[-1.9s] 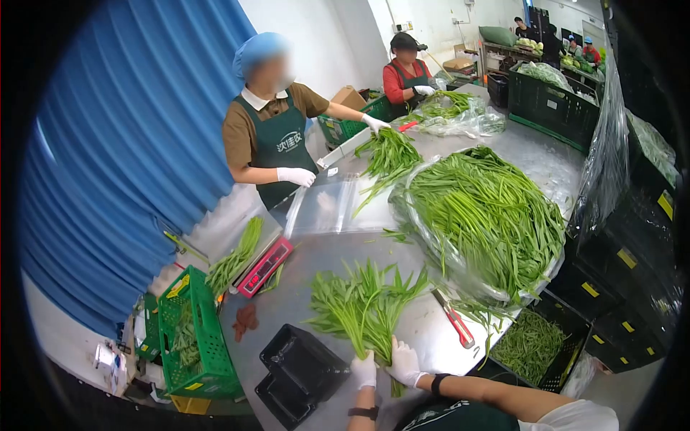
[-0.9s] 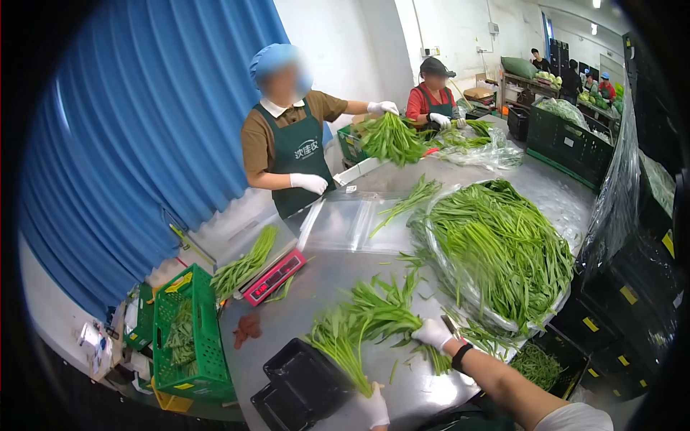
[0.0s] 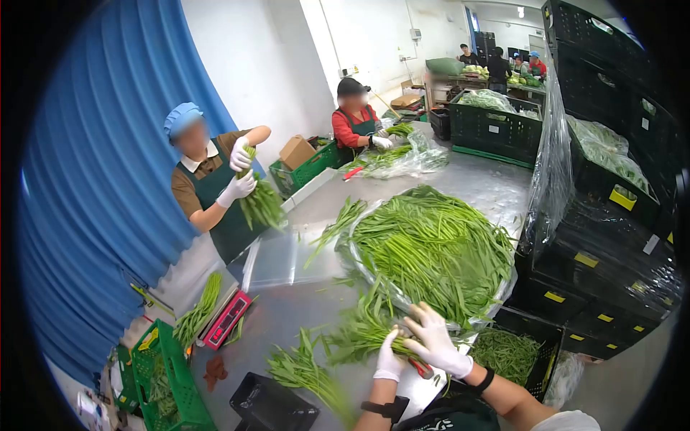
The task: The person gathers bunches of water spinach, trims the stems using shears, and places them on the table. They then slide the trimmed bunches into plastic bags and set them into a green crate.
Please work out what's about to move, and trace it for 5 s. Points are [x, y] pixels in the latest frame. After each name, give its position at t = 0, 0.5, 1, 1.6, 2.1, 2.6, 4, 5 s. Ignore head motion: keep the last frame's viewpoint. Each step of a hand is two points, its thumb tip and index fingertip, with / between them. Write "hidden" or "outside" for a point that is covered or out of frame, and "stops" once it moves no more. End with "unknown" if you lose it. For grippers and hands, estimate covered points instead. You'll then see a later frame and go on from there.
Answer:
large bunch of water spinach: [372, 335] [386, 327] [363, 330] [381, 335] [385, 323] [395, 293] [373, 332] [393, 327]
left hand: [396, 332]/[399, 327] [405, 338]/[412, 333] [400, 359]/[400, 353] [406, 374]/[409, 371] [415, 378]/[418, 374] [393, 366]/[394, 352] [378, 327]/[389, 324] [405, 325]/[412, 323]
right hand: [409, 346]/[411, 322] [418, 355]/[413, 335] [420, 348]/[420, 328] [419, 369]/[424, 362] [443, 345]/[427, 341] [404, 356]/[400, 333] [499, 329]/[500, 322] [479, 335]/[473, 326]

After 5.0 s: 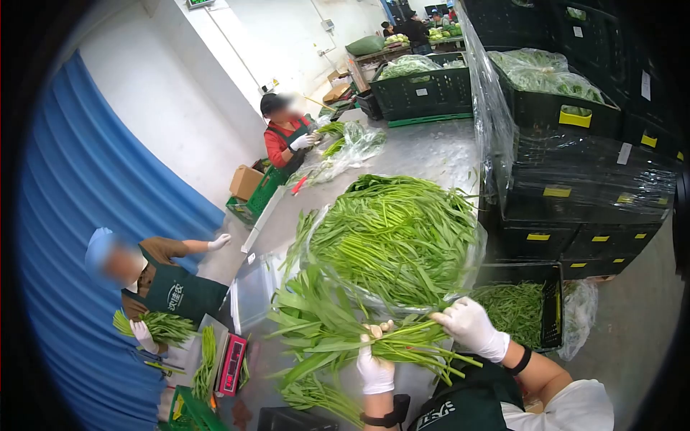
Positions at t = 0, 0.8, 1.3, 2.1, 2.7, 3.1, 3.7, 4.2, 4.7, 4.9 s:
large bunch of water spinach: [350, 339] [326, 351] [321, 352] [323, 350] [339, 337] [342, 334] [335, 336] [335, 338] stops
left hand: [361, 335]/[369, 329] [350, 344]/[359, 341] [327, 348]/[333, 343] [339, 352]/[343, 348] [347, 340]/[355, 322] [347, 335]/[354, 319] [348, 338]/[353, 322] [342, 335]/[348, 321] [337, 329]/[345, 335] [343, 332]/[351, 337]
right hand: [445, 321]/[435, 315] [387, 346]/[387, 350] [488, 299]/[489, 293] [432, 331]/[428, 319] [405, 334]/[407, 332] [405, 358]/[400, 349] [394, 358]/[399, 348] [406, 355]/[411, 345] [416, 363]/[413, 343] [394, 361]/[397, 350]

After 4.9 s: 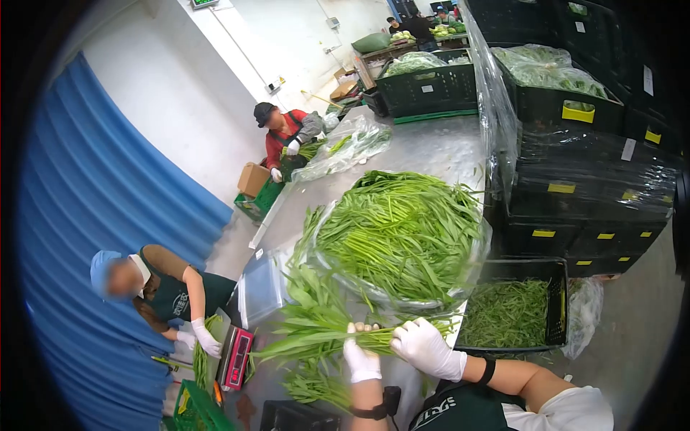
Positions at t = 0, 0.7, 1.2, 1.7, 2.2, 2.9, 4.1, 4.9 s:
large bunch of water spinach: [336, 334] [359, 328] [366, 329] [363, 318] [371, 331] [368, 336] [344, 326] [347, 313]
left hand: [346, 324]/[354, 329] [346, 323]/[364, 322] [348, 323]/[366, 324] [367, 321]/[379, 322] [360, 320]/[373, 311] [343, 321]/[356, 319] [327, 318]/[341, 306] [344, 308]/[357, 300]
right hand: [396, 354]/[400, 343] [408, 331]/[407, 323] [436, 314]/[428, 310] [413, 343]/[416, 330] [420, 337]/[419, 337] [422, 350]/[416, 344] [445, 333]/[431, 317] [405, 375]/[389, 345]

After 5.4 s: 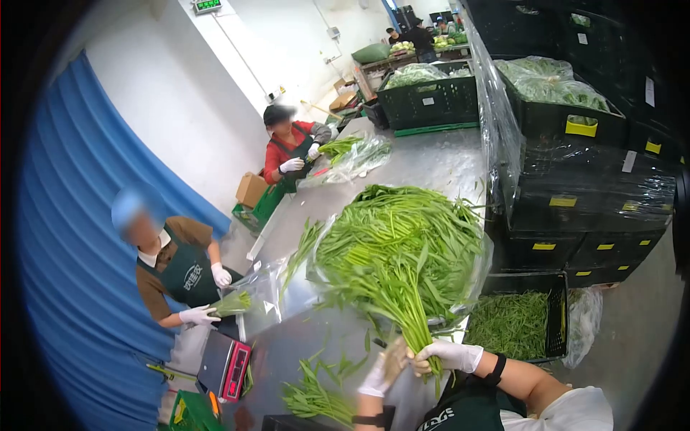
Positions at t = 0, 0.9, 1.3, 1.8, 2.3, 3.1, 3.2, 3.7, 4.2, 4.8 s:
large bunch of water spinach: [399, 298] [408, 284] [395, 289] [391, 286] [394, 281] [393, 276] stops
left hand: [367, 348]/[398, 336] [421, 286]/[426, 284] [406, 287]/[412, 282] [407, 287]/[412, 280] [435, 326]/[434, 318] [431, 325]/[427, 318] [427, 324]/[426, 317] [421, 330]/[411, 323] [418, 332]/[416, 327] [425, 332]/[418, 327]
right hand: [417, 361]/[410, 359] [450, 343]/[462, 316] [438, 339]/[451, 335] [459, 338]/[471, 308] [433, 315]/[428, 302] [420, 314]/[423, 309] [424, 326]/[428, 322] [411, 311]/[399, 295] [424, 336]/[425, 330] [411, 313]/[408, 302]

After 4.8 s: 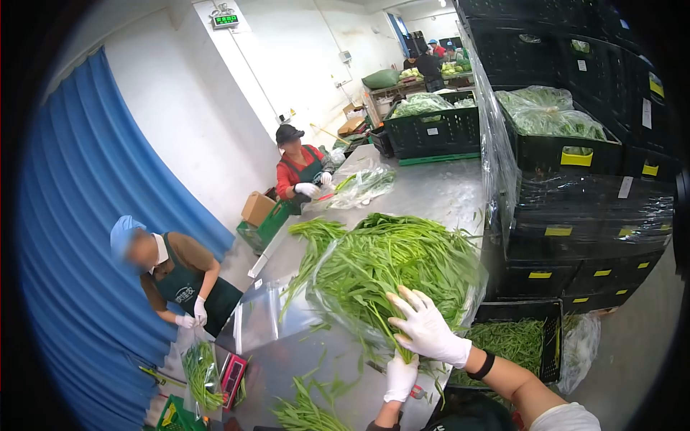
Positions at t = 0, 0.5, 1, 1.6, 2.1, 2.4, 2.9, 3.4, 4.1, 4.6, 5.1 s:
large bunch of water spinach: [385, 300] [388, 303] [383, 312] [381, 312] [386, 315] [391, 317] [387, 318] [381, 319] [370, 319] stops
left hand: [415, 356]/[409, 351] [419, 357]/[417, 349] [418, 360]/[419, 357] [415, 363]/[413, 360] [416, 363]/[417, 351] [419, 366]/[419, 354] [417, 361]/[417, 354] [414, 364]/[415, 361] [409, 362]/[404, 357] [403, 365]/[401, 350] [396, 370]/[402, 361]
right hand: [400, 336]/[399, 326] [484, 260]/[473, 257] [402, 335]/[406, 329] [407, 344]/[407, 340] [419, 316]/[414, 304] [403, 317]/[402, 309] [412, 323]/[410, 316] [397, 333]/[402, 331] [377, 350]/[378, 343] [441, 327]/[430, 319] [432, 299]/[437, 299]

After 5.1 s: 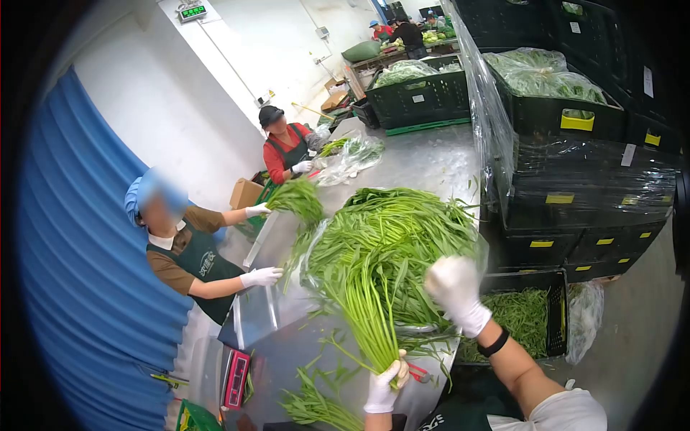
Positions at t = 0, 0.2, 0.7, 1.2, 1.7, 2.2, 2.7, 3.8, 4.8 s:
large bunch of water spinach: [367, 310] [369, 310] [364, 313] [348, 307] [415, 296] [395, 297] [383, 301] [370, 303] [403, 333]
left hand: [397, 362]/[403, 351] [396, 365]/[404, 355] [400, 352]/[403, 347] [408, 350]/[407, 341] [412, 368]/[400, 364] [415, 367]/[425, 363] [415, 368]/[419, 361] [403, 371]/[408, 363] [368, 388]/[363, 385]
right hand: [430, 283]/[435, 283] [426, 289]/[431, 282] [407, 343]/[406, 325] [402, 352]/[403, 318] [402, 348]/[397, 345] [396, 358]/[394, 363] [393, 320]/[399, 309] [491, 297]/[474, 312] [425, 278]/[388, 286]

